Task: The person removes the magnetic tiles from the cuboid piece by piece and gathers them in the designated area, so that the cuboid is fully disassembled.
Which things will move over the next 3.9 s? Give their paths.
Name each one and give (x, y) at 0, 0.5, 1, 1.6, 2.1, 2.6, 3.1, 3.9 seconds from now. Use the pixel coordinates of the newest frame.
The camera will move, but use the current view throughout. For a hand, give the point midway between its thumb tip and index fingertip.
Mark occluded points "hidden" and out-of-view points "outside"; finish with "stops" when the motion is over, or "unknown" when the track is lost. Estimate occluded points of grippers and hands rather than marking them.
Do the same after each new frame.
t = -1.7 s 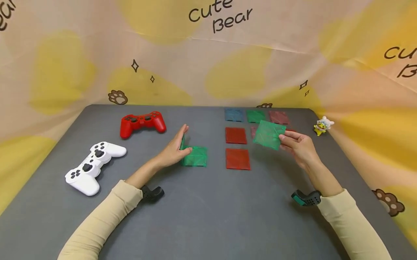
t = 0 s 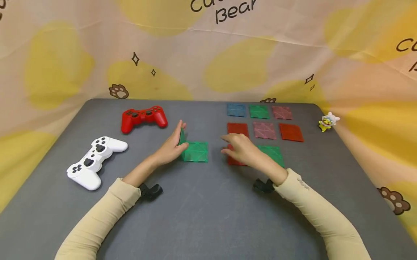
green square magnetic tile: (195, 152) (196, 152) (206, 134) (220, 121) (262, 117) (284, 138) (303, 156) (301, 156)
green square magnetic tile: (182, 139) (179, 143) (183, 133) (191, 123) (191, 124) (196, 131) (197, 134) (237, 177)
left hand: (181, 131) (173, 132) (173, 130) (181, 122) (181, 124) (186, 130) (188, 133) (226, 174)
right hand: (220, 145) (199, 151) (212, 128) (232, 121) (273, 119) unknown

